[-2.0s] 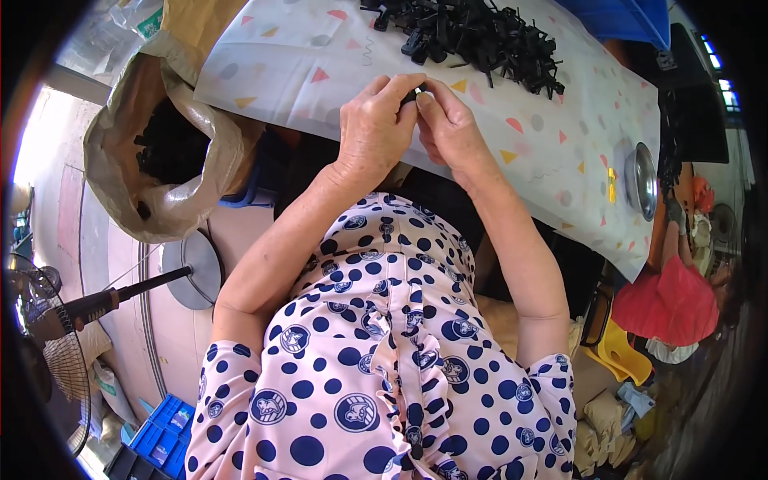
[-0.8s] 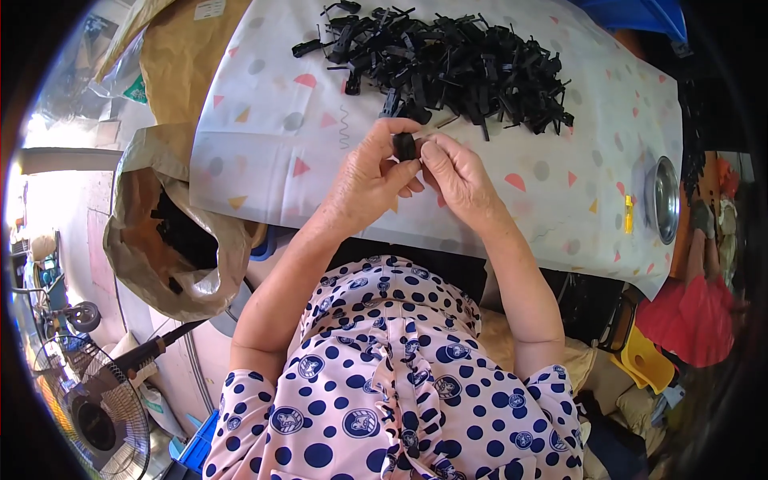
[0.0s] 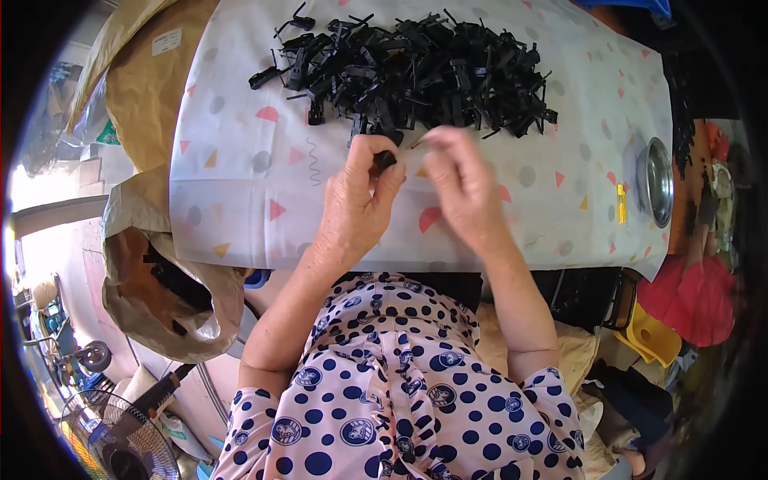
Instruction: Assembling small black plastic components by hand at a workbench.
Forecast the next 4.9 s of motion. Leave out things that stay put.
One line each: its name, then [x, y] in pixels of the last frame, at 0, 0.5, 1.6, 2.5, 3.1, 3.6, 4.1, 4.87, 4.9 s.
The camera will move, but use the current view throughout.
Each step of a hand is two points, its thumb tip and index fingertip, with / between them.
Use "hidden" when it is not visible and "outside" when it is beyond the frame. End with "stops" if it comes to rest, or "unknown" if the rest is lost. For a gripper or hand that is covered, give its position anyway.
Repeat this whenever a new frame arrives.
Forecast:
small metal blade tool: [422, 145] [512, 66] [447, 124] [405, 131] [443, 105] [440, 121] [409, 132] [467, 128] [482, 120]
black plastic component: [383, 162] [389, 215] hidden hidden [366, 188] hidden hidden hidden hidden
black plastic component: hidden hidden [410, 144] [393, 134] [394, 133] [405, 139] [401, 129] [196, 203] [179, 221]
left hand: [399, 166]/[391, 154] [401, 167]/[415, 175] [418, 165]/[414, 123] [388, 144]/[391, 119] [387, 138]/[409, 99] [410, 154]/[421, 120] [395, 144]/[405, 110] [210, 219]/[205, 191] [185, 233]/[178, 207]
right hand: [426, 154]/[422, 146] [495, 73]/[494, 73] [415, 139]/[427, 151] [405, 136]/[398, 138] [419, 120]/[411, 117] [422, 128]/[412, 125] [415, 132]/[395, 121] [448, 135]/[447, 124] [472, 123]/[474, 114]

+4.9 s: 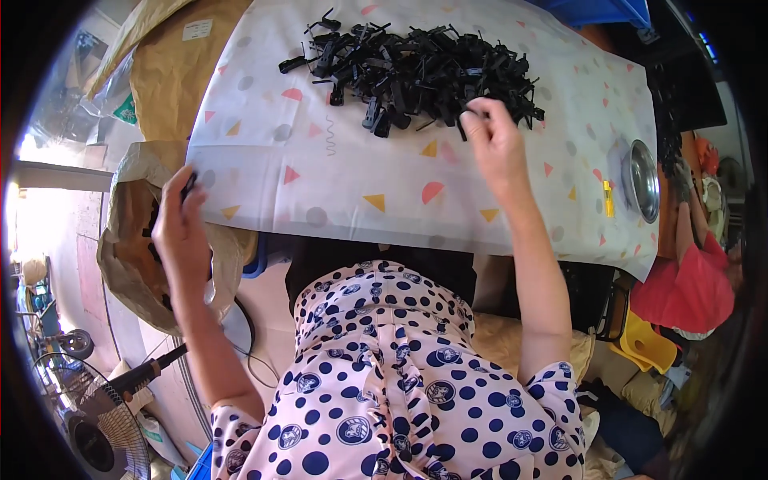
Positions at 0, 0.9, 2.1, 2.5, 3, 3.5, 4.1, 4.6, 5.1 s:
small metal blade tool: [475, 113] [470, 85] [440, 137] [423, 134] [401, 129] [410, 145] [412, 159] [387, 174] [371, 153]
black plastic component: hidden hidden [427, 137] [418, 128] [396, 131] [352, 162] [382, 182] [373, 172] [362, 158]
left hand: [192, 199]/[190, 171] [433, 190]/[435, 165] [436, 153]/[433, 123] [420, 144]/[423, 116] [388, 135]/[402, 109] [336, 165]/[347, 127] [390, 201]/[398, 159] [379, 188]/[382, 156] [362, 168]/[360, 145]
right hand: [467, 114]/[468, 109] [463, 98]/[474, 101] [450, 129]/[428, 128] [428, 136]/[417, 122] [406, 128]/[392, 123] [391, 166]/[383, 154] [385, 176]/[387, 171] [392, 179]/[386, 187] [372, 161]/[368, 164]

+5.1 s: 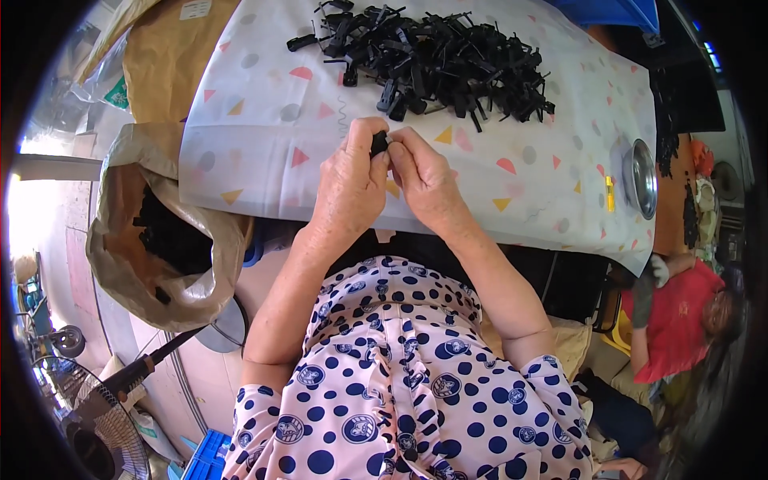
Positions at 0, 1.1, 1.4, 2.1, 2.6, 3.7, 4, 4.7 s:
small metal blade tool: [389, 139] [493, 126] [486, 152] [481, 141] [477, 139] [458, 139] [435, 144] [383, 152]
black plastic component: [379, 144] [429, 156] [441, 159] [443, 154] [444, 151] [376, 203] [380, 186] hidden
black plastic component: hidden [468, 145] [473, 152] [474, 143] [468, 134] [411, 153] [406, 163] [372, 156]
left hand: [378, 154]/[379, 130] [464, 175]/[471, 117] [479, 173]/[481, 143] [472, 150]/[485, 126] [467, 151]/[474, 126] [407, 153]/[413, 123] [413, 178]/[421, 144] [377, 168]/[373, 147]
right hand: [390, 147]/[384, 151] [476, 137]/[481, 139] [486, 152]/[479, 155] [483, 144]/[473, 132] [485, 141]/[467, 125] [441, 146]/[429, 143] [415, 160]/[414, 161] [383, 162]/[377, 161]

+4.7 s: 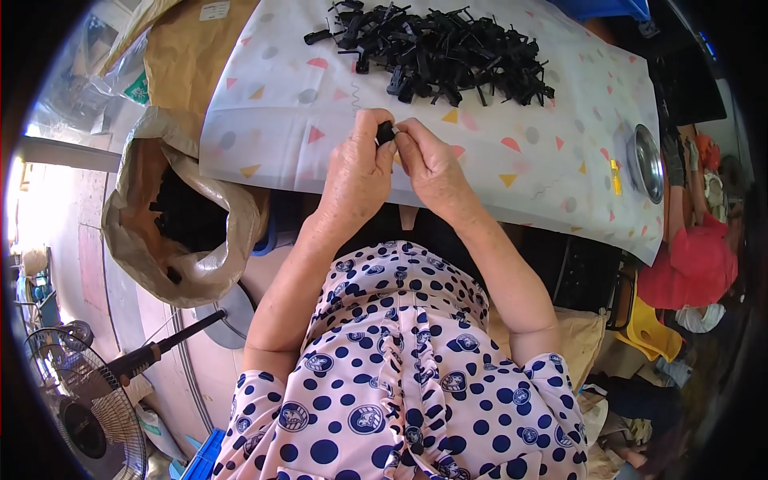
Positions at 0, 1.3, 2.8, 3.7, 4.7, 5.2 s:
small metal blade tool: [396, 130] [481, 53] [416, 98] [431, 79] [405, 113] [471, 109]
black plastic component: hidden [441, 92] [411, 95] [393, 91] [395, 117] [387, 151]
left hand: [390, 145]/[386, 125] [432, 112]/[435, 53] [408, 109]/[414, 83] [383, 92]/[393, 74] [396, 127]/[394, 105] [391, 111]/[400, 128]
right hand: [396, 139]/[390, 139] [462, 66]/[466, 72] [420, 95]/[408, 90] [413, 85]/[406, 83] [404, 119]/[396, 122] [463, 120]/[475, 108]

